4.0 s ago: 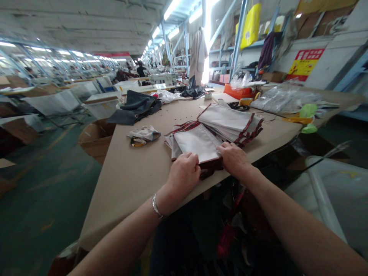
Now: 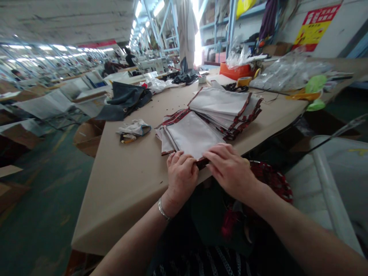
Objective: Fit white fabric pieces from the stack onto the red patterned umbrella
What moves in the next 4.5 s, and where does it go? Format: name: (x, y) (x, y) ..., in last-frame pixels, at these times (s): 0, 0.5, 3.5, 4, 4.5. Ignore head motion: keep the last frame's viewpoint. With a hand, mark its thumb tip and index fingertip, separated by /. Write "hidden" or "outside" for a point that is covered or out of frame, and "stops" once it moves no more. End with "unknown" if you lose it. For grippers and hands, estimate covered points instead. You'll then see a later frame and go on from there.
red patterned fabric sleeve with white lining: (193, 136) (197, 137) (288, 99) (261, 195) (261, 197)
red patterned fabric sleeve with white lining: hidden hidden (204, 130) (204, 130) (190, 134)
left hand: (194, 164)/(198, 164) (180, 156)/(182, 157) (208, 139)/(211, 133) (196, 164)/(198, 163) (187, 158)/(191, 160)
right hand: (211, 164)/(204, 156) (221, 150)/(208, 136) (284, 126)/(275, 123) (271, 172)/(274, 167) (211, 141)/(207, 139)

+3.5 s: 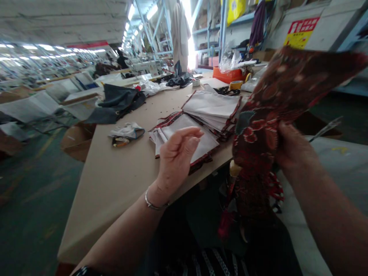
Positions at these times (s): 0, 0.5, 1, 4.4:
red patterned fabric sleeve with white lining: (273, 103) (254, 194) (252, 196) hidden
red patterned fabric sleeve with white lining: (195, 133) (195, 133) (183, 137) (253, 197)
left hand: (200, 142)/(203, 136) (191, 166)/(193, 165) (181, 161)/(185, 162) (183, 169)/(185, 165)
right hand: (271, 128)/(263, 125) (263, 171)/(265, 167) (205, 143)/(201, 142) (260, 173)/(264, 168)

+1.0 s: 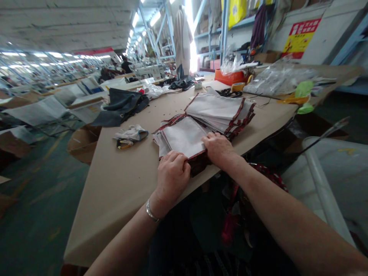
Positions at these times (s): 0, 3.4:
red patterned fabric sleeve with white lining: (187, 139) (258, 199)
left hand: (185, 162)/(188, 164) (186, 170)/(189, 166)
right hand: (208, 144)/(204, 143) (265, 175)/(269, 170)

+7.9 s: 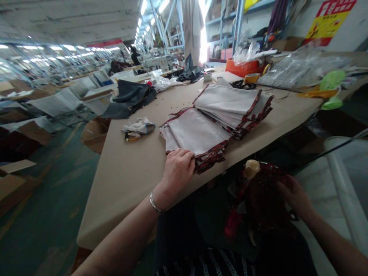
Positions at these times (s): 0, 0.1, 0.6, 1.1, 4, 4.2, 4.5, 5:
red patterned fabric sleeve with white lining: (195, 133) (195, 133) (193, 138) (200, 147) hidden hidden (271, 201) (271, 201)
left hand: (193, 160)/(196, 159) (191, 158)/(195, 158) (182, 162)/(185, 162) (190, 179)/(193, 178) (211, 152)/(212, 148) (211, 160)/(211, 158) (206, 155)/(207, 159) (193, 163)/(196, 166)
right hand: (279, 178)/(281, 173) (281, 168)/(279, 159) (219, 135)/(216, 130) (237, 153)/(224, 140) unknown

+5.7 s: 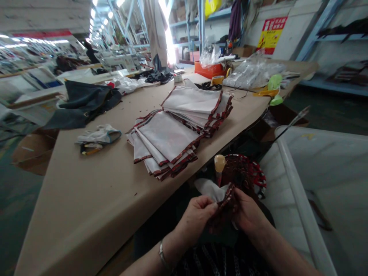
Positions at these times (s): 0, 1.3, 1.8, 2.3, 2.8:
red patterned fabric sleeve with white lining: (219, 199) (228, 168) (210, 154) (221, 169) (238, 190)
left hand: (216, 197)/(211, 205) (218, 171)/(216, 163) (202, 172)/(207, 171) (175, 158)/(175, 154) (170, 158)/(174, 160)

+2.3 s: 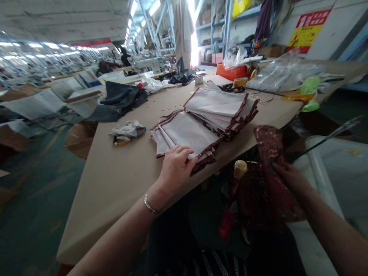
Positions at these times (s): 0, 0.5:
red patterned fabric sleeve with white lining: (243, 174) (263, 199)

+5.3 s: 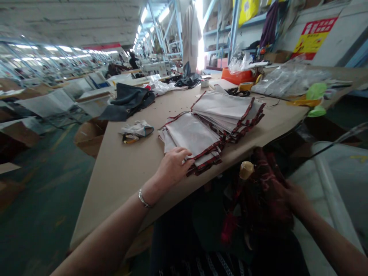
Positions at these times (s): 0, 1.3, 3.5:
red patterned fabric sleeve with white lining: (193, 133) (208, 147) (233, 178)
left hand: (192, 159)/(192, 157) (187, 174)/(190, 174) (227, 179)/(229, 179)
right hand: (274, 185)/(274, 185) (232, 173)/(219, 160) unknown

